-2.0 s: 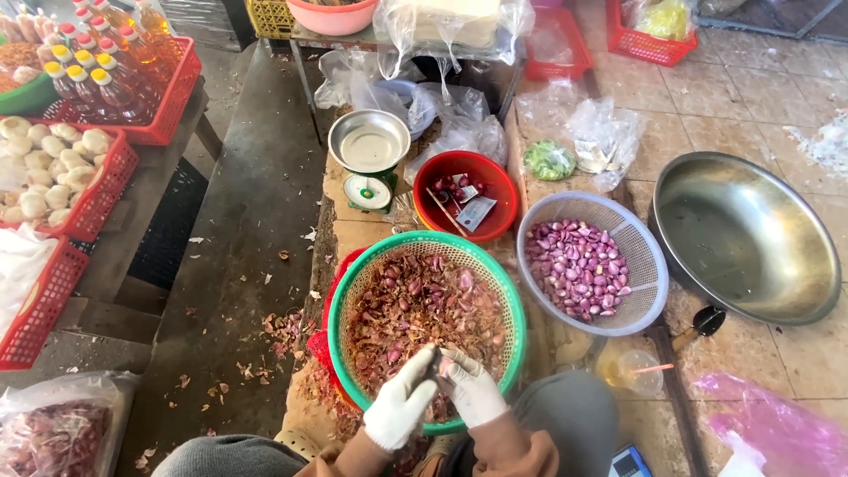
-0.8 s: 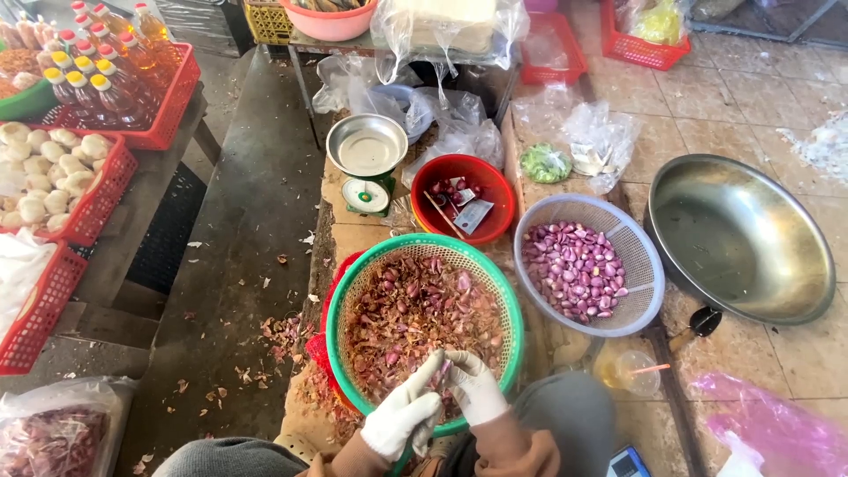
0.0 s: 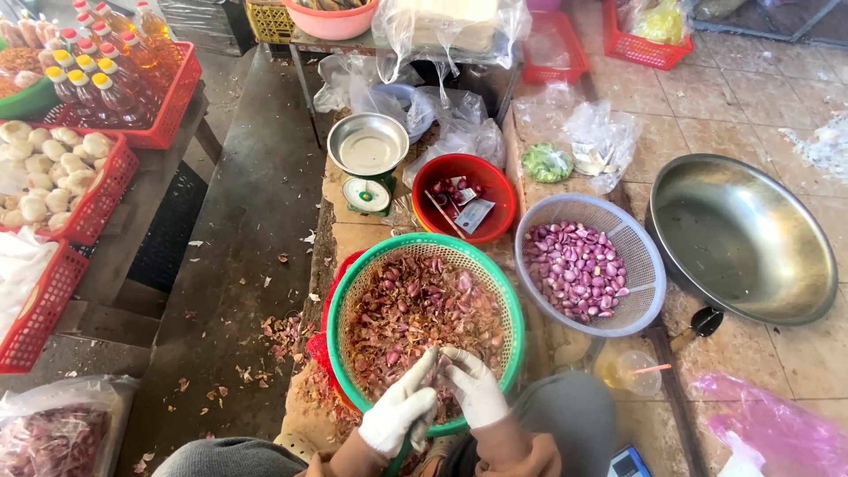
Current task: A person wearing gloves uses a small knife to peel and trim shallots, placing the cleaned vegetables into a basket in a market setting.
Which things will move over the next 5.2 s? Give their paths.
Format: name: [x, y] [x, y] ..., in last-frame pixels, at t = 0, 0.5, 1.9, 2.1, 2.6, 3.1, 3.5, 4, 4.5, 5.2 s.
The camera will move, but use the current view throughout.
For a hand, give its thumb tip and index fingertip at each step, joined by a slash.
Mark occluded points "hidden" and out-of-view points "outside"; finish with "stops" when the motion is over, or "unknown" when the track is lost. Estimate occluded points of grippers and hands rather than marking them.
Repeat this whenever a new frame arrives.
small knife with green handle: [412, 421] [413, 423] [411, 418] [408, 416] [410, 423] [407, 419] [411, 417] [401, 407] [413, 414] [427, 404]
left hand: [436, 389]/[432, 351] [436, 391]/[435, 353] [431, 384]/[431, 351] [430, 382]/[425, 346] [433, 388]/[431, 353] [427, 378]/[424, 347] [430, 384]/[430, 351] [416, 386]/[404, 341] [434, 387]/[426, 348] [438, 388]/[433, 355]
right hand: [447, 368]/[443, 350] [445, 369]/[444, 348] [449, 369]/[444, 352] [449, 369]/[444, 351] [442, 369]/[446, 339] [445, 368]/[446, 343] [450, 370]/[446, 348] [459, 340]/[454, 334] [445, 369]/[441, 349] [446, 369]/[454, 360]

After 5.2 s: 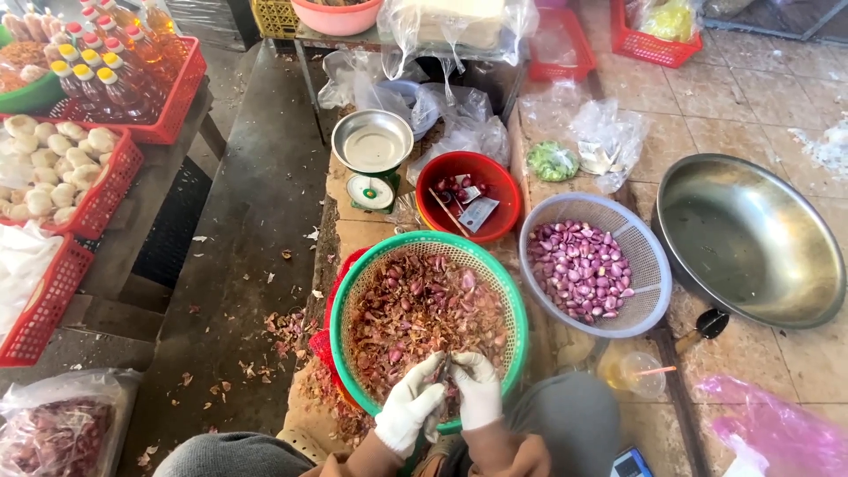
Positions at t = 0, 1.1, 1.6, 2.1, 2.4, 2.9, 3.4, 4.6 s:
small knife with green handle: [432, 404] hidden hidden hidden [413, 378] [434, 390] [419, 416] [411, 415]
left hand: [443, 388]/[438, 354] [402, 377]/[402, 340] [434, 393]/[443, 353] [434, 377]/[435, 357] [424, 366]/[408, 330] [446, 388]/[441, 344] [438, 383]/[438, 345] [431, 378]/[430, 342]

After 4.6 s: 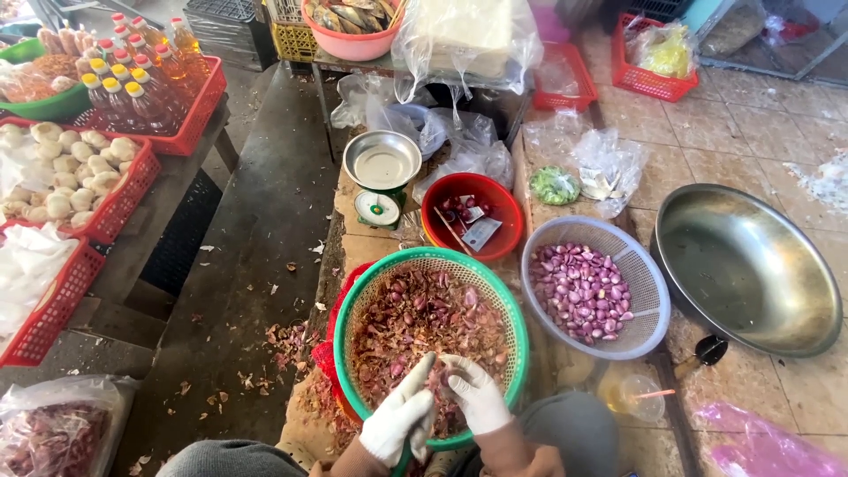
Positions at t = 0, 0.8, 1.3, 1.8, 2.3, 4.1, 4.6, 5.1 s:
small knife with green handle: [412, 428] [412, 431] [412, 427] [414, 431] [414, 431] [416, 424] [402, 416] [402, 413]
left hand: [433, 391]/[432, 356] [432, 394]/[431, 354] [431, 394]/[428, 355] [431, 397]/[437, 362] [432, 401]/[438, 362] [430, 397]/[432, 361] [409, 378]/[404, 348] [412, 384]/[406, 349]
right hand: [449, 379]/[446, 356] [450, 377]/[449, 370] [451, 374]/[446, 355] [451, 378]/[446, 369] [452, 375]/[448, 364] [453, 376]/[449, 369] [491, 334]/[485, 334] [447, 359]/[444, 362]

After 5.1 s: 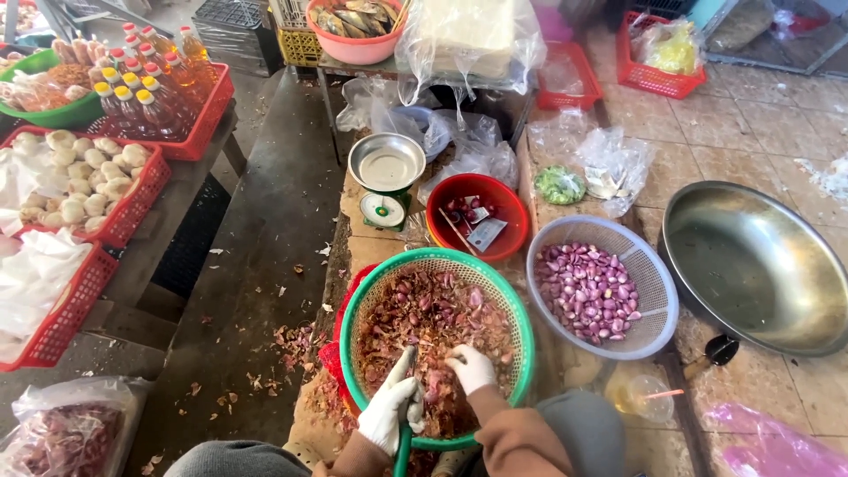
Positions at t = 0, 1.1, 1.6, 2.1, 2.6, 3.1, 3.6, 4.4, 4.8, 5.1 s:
small knife with green handle: [407, 413] [420, 424] [422, 421] [414, 423] [407, 420] [420, 429] [420, 433] [420, 433] [420, 431] [414, 425]
left hand: [417, 385]/[410, 350] [438, 401]/[442, 366] [440, 401]/[445, 373] [437, 397]/[433, 359] [421, 379]/[422, 354] [443, 405]/[446, 369] [442, 403]/[447, 369] [442, 406]/[443, 367] [434, 396]/[441, 366] [430, 388]/[431, 361]
right hand: [452, 360]/[449, 363] [455, 374]/[452, 366] [451, 374]/[442, 367] [442, 379]/[439, 367] [438, 379]/[443, 374] [452, 375]/[447, 364] stops

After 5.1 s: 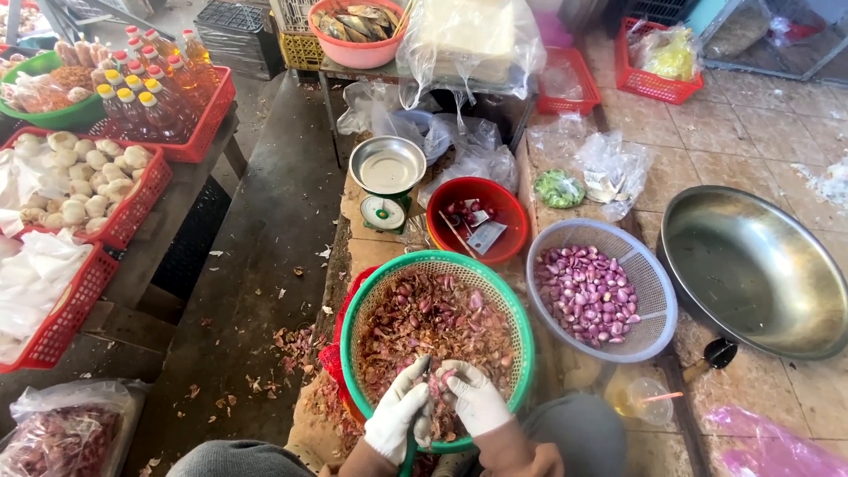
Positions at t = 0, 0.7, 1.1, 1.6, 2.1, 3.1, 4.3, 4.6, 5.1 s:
small knife with green handle: [415, 424] [420, 428] [416, 425] [418, 425] [421, 429] [409, 414] [420, 419] [418, 415] [401, 402]
left hand: [430, 387]/[431, 360] [432, 397]/[442, 364] [432, 397]/[431, 357] [431, 395]/[431, 359] [438, 404]/[439, 366] [421, 387]/[418, 355] [432, 386]/[437, 361] [424, 383]/[440, 373] [418, 376]/[407, 339]
right hand: [448, 380]/[448, 367] [452, 377]/[447, 361] [447, 379]/[447, 361] [453, 377]/[454, 362] [458, 374]/[459, 369] [460, 346]/[460, 349] [446, 374]/[440, 367] stops

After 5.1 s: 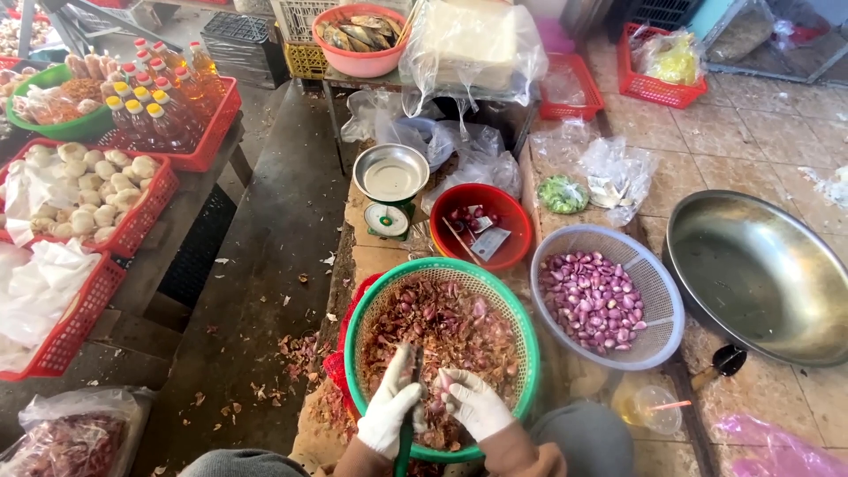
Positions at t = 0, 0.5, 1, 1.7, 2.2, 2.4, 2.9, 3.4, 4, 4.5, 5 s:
small knife with green handle: [408, 413] [432, 435] [426, 435] [438, 427] [414, 432] [431, 431] [429, 433] [426, 436] [421, 430] [423, 438] [422, 439]
left hand: [425, 387]/[414, 349] [448, 410]/[451, 383] [436, 401]/[441, 381] [451, 414]/[452, 375] [431, 398]/[428, 364] [448, 411]/[447, 376] [442, 405]/[443, 371] [443, 407]/[449, 374] [436, 397]/[435, 368] [437, 399]/[440, 397] [435, 403]/[445, 398]

